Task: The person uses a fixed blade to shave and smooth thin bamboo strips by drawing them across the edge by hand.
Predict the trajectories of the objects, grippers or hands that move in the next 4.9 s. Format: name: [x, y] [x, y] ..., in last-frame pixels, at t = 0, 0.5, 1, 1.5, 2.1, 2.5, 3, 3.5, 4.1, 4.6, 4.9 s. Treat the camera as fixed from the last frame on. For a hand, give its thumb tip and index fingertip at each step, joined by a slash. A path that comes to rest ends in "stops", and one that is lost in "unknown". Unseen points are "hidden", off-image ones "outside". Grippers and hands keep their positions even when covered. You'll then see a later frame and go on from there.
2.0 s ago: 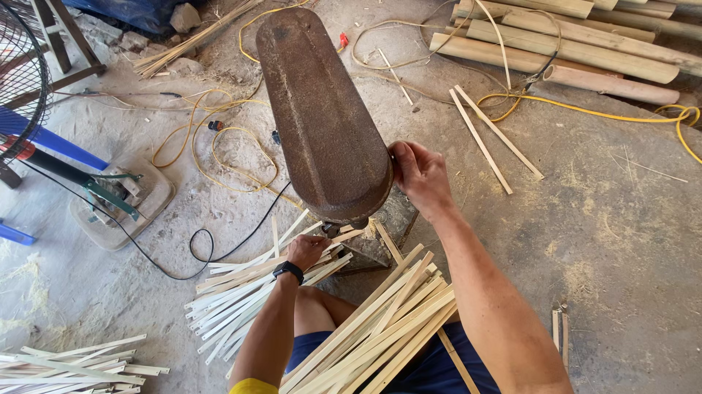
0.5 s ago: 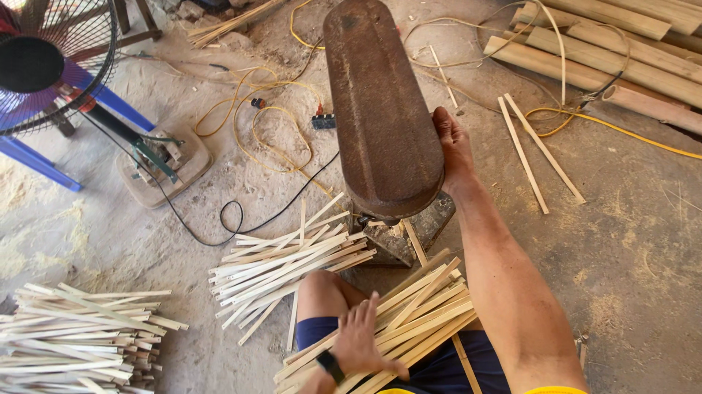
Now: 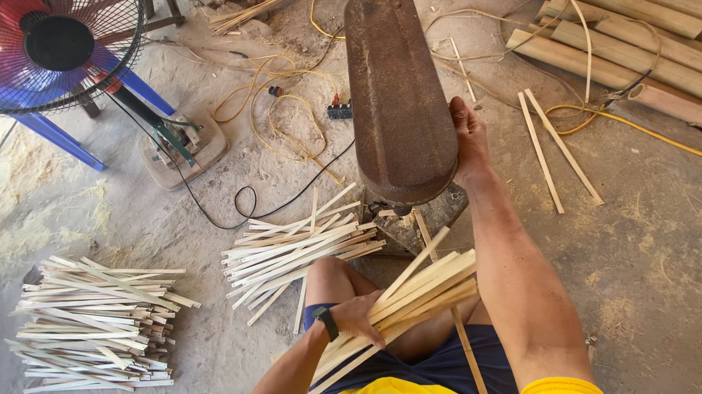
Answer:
bundle of bamboo strips: [393, 309] [378, 301] [379, 303] [385, 296] stops
drill press lever with black knob: [455, 113] [455, 112] [457, 111] [456, 113] [458, 113] [459, 113] [460, 135] [467, 161] [455, 128] [455, 120] [453, 121]
thin bamboo strip: hidden hidden hidden [356, 266] [357, 234] [352, 227] [350, 226] [351, 225] [351, 225] hidden hidden
left hand: [383, 345]/[384, 290] [403, 272]/[395, 249] [401, 258]/[399, 255] [389, 254]/[394, 244] [374, 236]/[374, 230] [372, 224]/[370, 220] [371, 222]/[371, 220] [370, 222]/[371, 220] [370, 223]/[371, 221] [378, 238]/[374, 229] [390, 240]/[391, 237]
right hand: [459, 101]/[440, 109] [457, 101]/[439, 106] [459, 102]/[439, 107] [458, 104]/[439, 107] [458, 104]/[440, 108] [461, 104]/[442, 108] [466, 129]/[447, 137] [475, 157]/[456, 163] [466, 118]/[439, 146] [466, 117]/[435, 134] [465, 114]/[438, 136]

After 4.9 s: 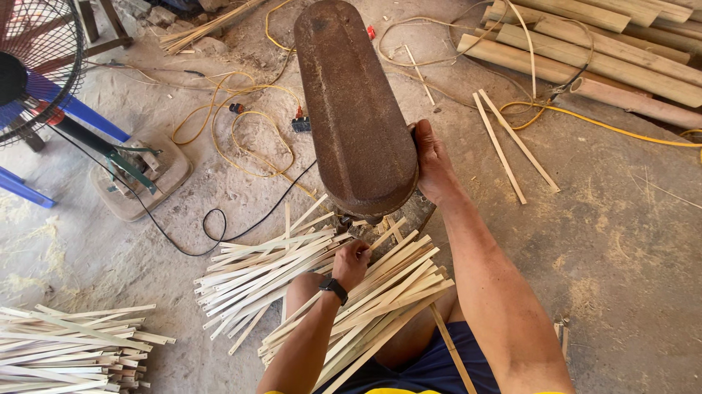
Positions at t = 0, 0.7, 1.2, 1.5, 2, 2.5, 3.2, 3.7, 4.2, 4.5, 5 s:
drill press lever with black knob: [414, 131] [416, 135] [422, 161] [429, 174] [433, 185] [412, 135] [418, 132] [415, 136] [414, 138] [421, 158] [427, 171]
thin bamboo strip: [356, 260] [333, 242] [331, 241] [331, 240] [331, 241] [295, 235] hidden hidden hidden hidden hidden
thin bamboo strip: hidden hidden hidden hidden hidden hidden [340, 250] [325, 244] [329, 240] stops
left hand: [369, 250]/[370, 247] [350, 237]/[349, 234] [348, 236]/[348, 233] [348, 235]/[348, 233] [349, 236]/[349, 233] [332, 237]/[327, 228] [349, 248]/[351, 244] [342, 240]/[342, 236] [346, 236]/[347, 233] stops
right hand: [424, 124]/[401, 147] [424, 126]/[403, 147] [433, 155]/[411, 164] [436, 170]/[417, 173] [442, 181]/[423, 179] [425, 121]/[406, 140] [431, 123]/[408, 141] [428, 126]/[405, 143] [428, 131]/[404, 147] [435, 156]/[411, 161] [436, 166]/[418, 167]

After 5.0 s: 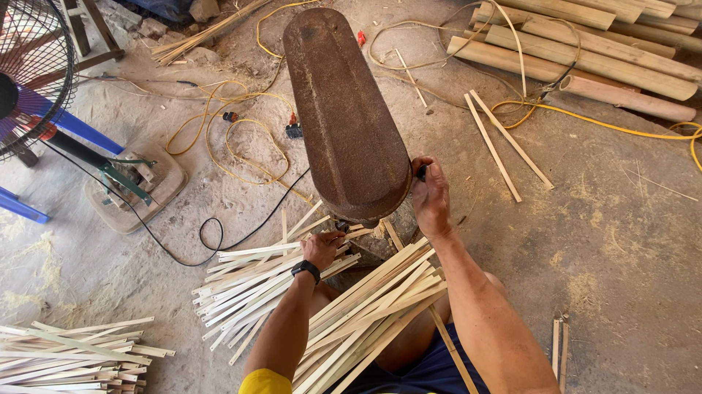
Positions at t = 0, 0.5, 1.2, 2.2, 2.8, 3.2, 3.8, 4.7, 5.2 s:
drill press lever with black knob: [421, 172] [411, 155] [404, 131] [406, 133] [416, 165] [423, 177] [401, 125] stops
thin bamboo strip: hidden hidden [358, 281] [326, 244] [325, 243] [324, 243] [326, 248] hidden hidden
left hand: [343, 237]/[344, 235] [344, 239]/[344, 237] [379, 270]/[377, 267] [345, 239]/[344, 237] [345, 237]/[343, 236] [344, 237]/[343, 236] [343, 242]/[342, 240] [374, 270]/[371, 263] [379, 268]/[373, 263]
right hand: [430, 167]/[413, 168] [421, 147]/[407, 166] [415, 120]/[390, 132] [418, 123]/[392, 147] [427, 160]/[407, 166] [430, 174]/[413, 172] [408, 113]/[385, 139] [414, 115]/[394, 125] [411, 114]/[390, 137]

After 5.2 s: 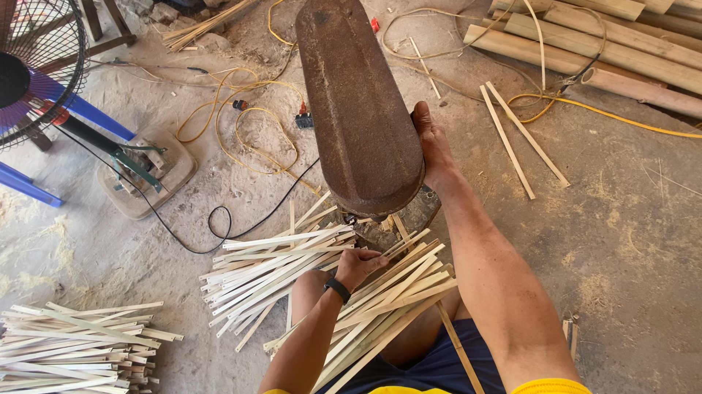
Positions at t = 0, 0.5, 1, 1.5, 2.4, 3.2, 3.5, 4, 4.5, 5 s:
drill press lever with black knob: [416, 117] [415, 118] [412, 119] [424, 146] [427, 160] [416, 132] [414, 123] stops
thin greenish bamboo strip: [356, 274] [336, 250] [331, 236] [330, 234] [331, 234] [331, 234] [298, 229] [275, 228] stops
thin bamboo strip: hidden [374, 261] [374, 261] [374, 261] [374, 261] [374, 261] [374, 261] [359, 257] [332, 240] [329, 237]
left hand: [385, 261]/[379, 255] [355, 245]/[355, 241] [351, 233]/[351, 231] [351, 231]/[351, 229] [351, 230]/[351, 228] [351, 231]/[353, 229] [336, 232]/[332, 226] [366, 246]/[371, 247] [341, 238]/[343, 234] [340, 230]/[343, 228]
right hand: [422, 104]/[399, 128] [422, 107]/[396, 120] [421, 109]/[398, 118] [434, 141]/[410, 152] [438, 159]/[416, 160] [427, 123]/[412, 128] [423, 114]/[398, 126] stops

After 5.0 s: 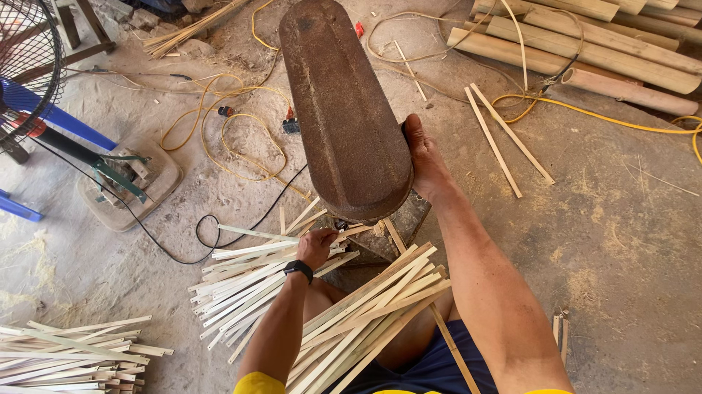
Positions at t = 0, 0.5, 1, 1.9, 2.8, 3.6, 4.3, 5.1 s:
drill press lever with black knob: [405, 129] [414, 146] [418, 156] [424, 176] [401, 119] [404, 119] [401, 122] [409, 151]
thin bamboo strip: hidden hidden hidden hidden hidden [354, 264] [324, 245] [321, 240]
left hand: [333, 234]/[336, 232] [334, 234]/[337, 231] [336, 234]/[337, 231] [342, 231]/[339, 233] [368, 262]/[362, 254] [358, 259]/[361, 255] [334, 240]/[334, 237] [339, 233]/[338, 231]
right hand: [414, 121]/[388, 132] [419, 139]/[395, 158] [429, 155]/[405, 162] [430, 173]/[410, 175] [407, 111]/[390, 119] [412, 113]/[394, 122] [409, 115]/[393, 122] [413, 148]/[395, 149]

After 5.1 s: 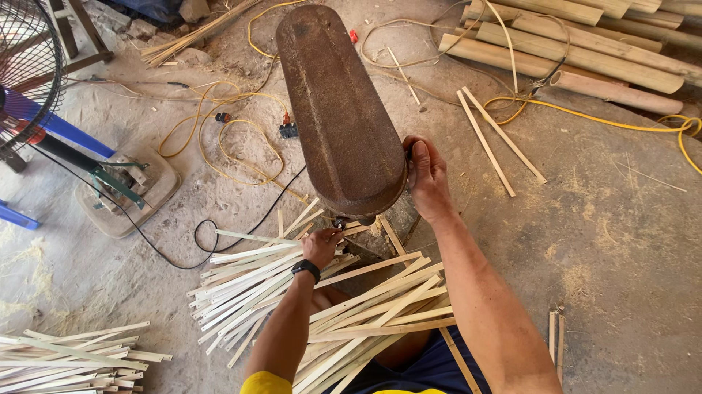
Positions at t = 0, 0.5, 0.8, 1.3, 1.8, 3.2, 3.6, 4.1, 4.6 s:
drill press lever with black knob: [411, 151] [420, 162] [428, 178] [405, 132] [404, 133] [416, 160] [420, 170] [407, 146] [402, 129]
thin bamboo strip: [365, 269] [365, 269] [365, 269] [365, 269] [364, 267] [323, 241] [323, 241] [323, 242] hidden
left hand: [340, 234]/[339, 232] [346, 232]/[342, 230] [347, 232]/[344, 234] [340, 234]/[339, 232] [383, 264]/[384, 258] [340, 236]/[335, 233] [342, 234]/[339, 234] [344, 235]/[340, 236] [371, 273]/[361, 258]
right hand: [416, 148]/[397, 149] [425, 161]/[407, 161] [433, 179]/[417, 183] [412, 125]/[394, 142] [411, 126]/[394, 141] [421, 161]/[404, 156] [423, 171]/[407, 172] [411, 137]/[396, 155] [407, 120]/[388, 141]

